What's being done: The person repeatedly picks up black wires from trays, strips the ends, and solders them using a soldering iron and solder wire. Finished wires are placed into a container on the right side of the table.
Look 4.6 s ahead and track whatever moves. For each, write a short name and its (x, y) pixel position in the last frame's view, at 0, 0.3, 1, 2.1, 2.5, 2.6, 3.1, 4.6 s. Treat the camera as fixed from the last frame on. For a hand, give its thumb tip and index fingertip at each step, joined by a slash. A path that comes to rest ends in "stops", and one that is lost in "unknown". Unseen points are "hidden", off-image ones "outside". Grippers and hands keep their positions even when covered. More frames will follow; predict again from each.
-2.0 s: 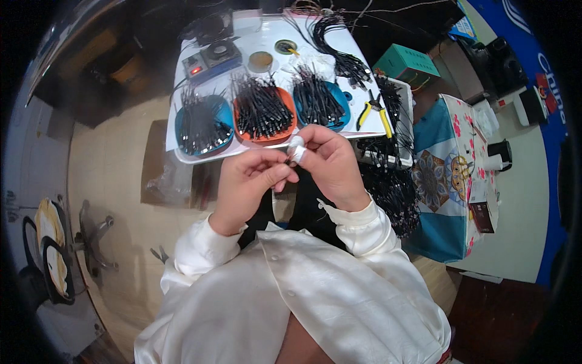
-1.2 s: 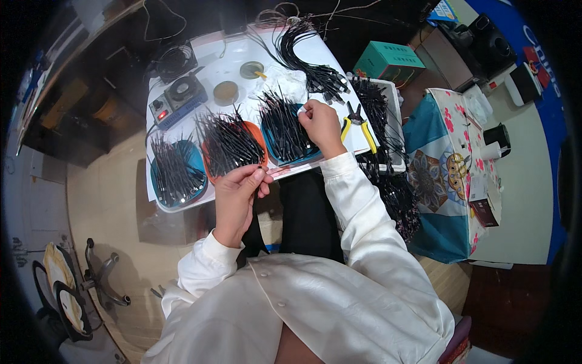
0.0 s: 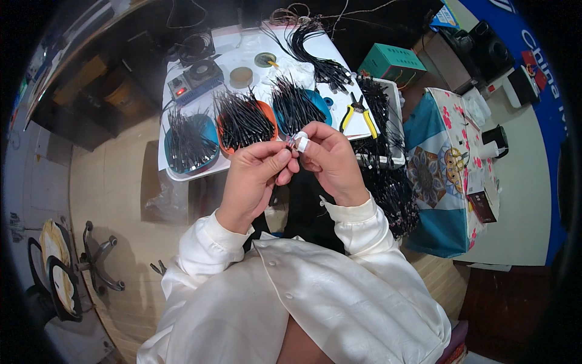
bundle of black cables: (287, 146) (297, 164) (266, 138) (278, 146) (282, 158) (280, 159) (284, 161) (298, 197)
left hand: (284, 151)/(293, 149) (292, 168)/(296, 166) (266, 142)/(274, 141) (274, 150)/(280, 145) (280, 163)/(286, 161) (277, 163)/(284, 160) (278, 166)/(287, 162) (294, 201)/(301, 198)
right hand: (300, 142)/(296, 138) (303, 156)/(298, 152) (330, 69)/(338, 71) (295, 163)/(293, 150) (297, 153)/(295, 142) (297, 151)/(294, 140) (295, 160)/(294, 152) (304, 185)/(299, 186)

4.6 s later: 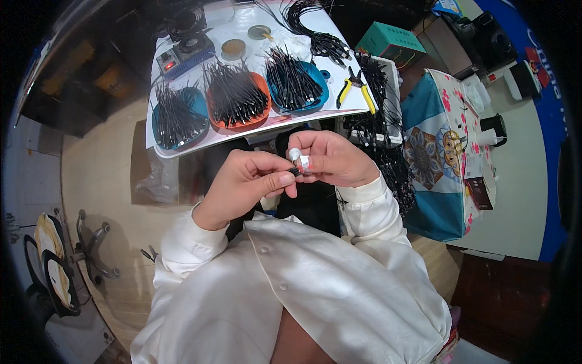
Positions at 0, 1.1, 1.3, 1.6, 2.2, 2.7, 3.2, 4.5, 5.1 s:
bundle of black cables: (294, 171) (289, 164) (288, 163) (284, 160) (281, 172) (292, 177) (289, 176) (289, 193) (285, 193)
left hand: (289, 175)/(297, 172) (284, 167)/(294, 169) (284, 167)/(293, 170) (279, 164)/(288, 167) (275, 176)/(282, 182) (287, 181)/(290, 185) (283, 185)/(286, 174) (284, 197)/(290, 197) (278, 195)/(285, 191)
right hand: (301, 157)/(295, 159) (293, 153)/(289, 156) (292, 153)/(290, 156) (310, 129)/(300, 135) (318, 160)/(312, 141) (310, 176)/(309, 165) (315, 179)/(314, 166) (307, 201)/(303, 180) (313, 176)/(311, 156)

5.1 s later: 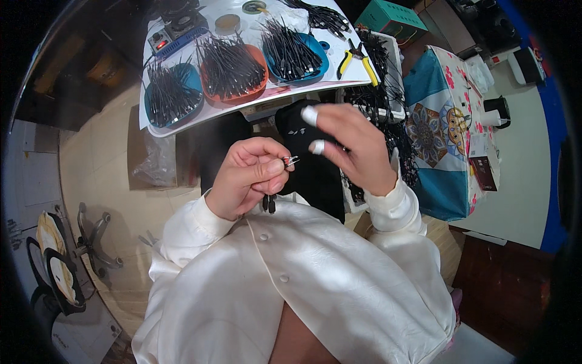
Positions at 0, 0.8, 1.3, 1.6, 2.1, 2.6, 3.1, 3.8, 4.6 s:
bundle of black cables: (286, 163) (287, 168) (293, 173) (288, 170) (285, 170) (288, 176) (287, 169) (204, 94) (216, 125)
left hand: (277, 165)/(285, 161) (283, 172)/(290, 167) (286, 175)/(294, 170) (276, 170)/(287, 164) (278, 168)/(288, 166) (278, 173)/(292, 171) (282, 174)/(291, 166) (213, 14)/(212, 13) (217, 29)/(217, 28)
right hand: (315, 146)/(312, 123) (314, 168)/(310, 158) (305, 170)/(301, 168) (310, 170)/(308, 158) (309, 165)/(303, 150) (299, 175)/(300, 161) (296, 178)/(298, 160) (286, 133)/(282, 121) (287, 133)/(285, 121)

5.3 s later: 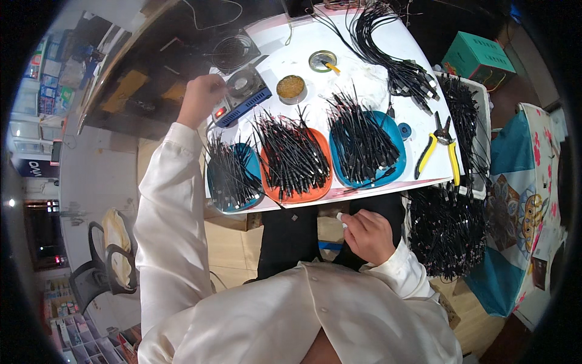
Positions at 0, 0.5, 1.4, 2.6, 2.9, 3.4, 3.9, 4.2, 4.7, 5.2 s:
bundle of black cables: (262, 192) (262, 195) (233, 145) (385, 269) (389, 285) (387, 290) (360, 299) (431, 244) (488, 133) hidden
left hand: (224, 89)/(221, 88) (232, 86)/(230, 84) (236, 114)/(235, 109) (375, 288)/(380, 286) (379, 291)/(382, 284) (377, 295)/(386, 287) (382, 279)/(392, 270) (428, 250)/(436, 218) (325, 239)/(334, 231) (317, 236)/(323, 227)
right hand: (348, 227)/(345, 217) (349, 226)/(345, 215) (347, 225)/(345, 213) (362, 266)/(363, 250) (414, 281)/(418, 259) (399, 286)/(404, 278) (385, 286)/(397, 257) (423, 256)/(419, 246) (496, 101)/(490, 104) (363, 68)/(363, 61)

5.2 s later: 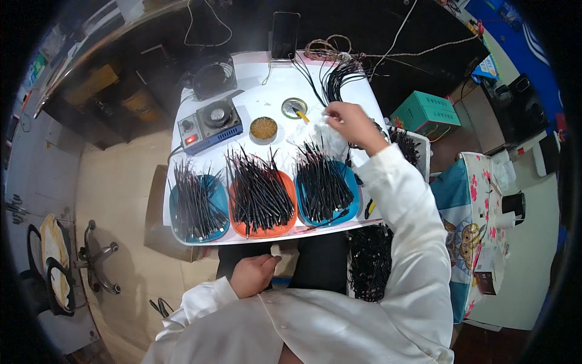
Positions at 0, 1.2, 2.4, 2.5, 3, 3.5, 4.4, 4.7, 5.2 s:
small yellow-handled scraper: (301, 115) (231, 111) (228, 109) (229, 110) (225, 109) (230, 106) (237, 99) (246, 95) (247, 94)
left hand: (272, 268)/(277, 260) (271, 282)/(276, 264) (269, 279)/(276, 265) (269, 280)/(277, 265) (269, 280)/(277, 265) (270, 280)/(277, 266) (270, 279)/(277, 265) (270, 278)/(276, 264) (270, 273)/(276, 262)
right hand: (329, 120)/(330, 113) (241, 109)/(240, 101) (241, 105)/(240, 98) (240, 106)/(239, 99) (236, 107)/(235, 101) (242, 103)/(241, 95) (247, 99)/(251, 93) (257, 93)/(262, 93) (257, 92)/(259, 96)

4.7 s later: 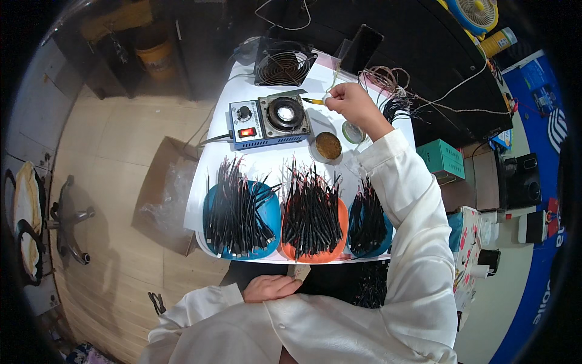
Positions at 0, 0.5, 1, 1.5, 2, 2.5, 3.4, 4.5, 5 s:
short black cable: hidden hidden hidden hidden hidden (242, 178) (336, 292) (351, 313) (351, 314)
short black cable: hidden hidden hidden hidden hidden (303, 198) (333, 293) (353, 314) (353, 314)
left hand: (290, 294)/(300, 282) (290, 290)/(300, 281) (245, 224)/(246, 215) (247, 189)/(243, 189) (254, 185)/(242, 185) (245, 176)/(234, 177) (329, 298)/(339, 282) (344, 319)/(348, 310) (345, 320)/(349, 313)
right hand: (325, 102)/(328, 103) (323, 100)/(322, 104) (343, 112)/(339, 112) (288, 220)/(297, 218) (294, 205)/(299, 199) (300, 201)/(309, 197) (332, 303)/(330, 294) (364, 312)/(367, 301) (361, 314)/(364, 302)

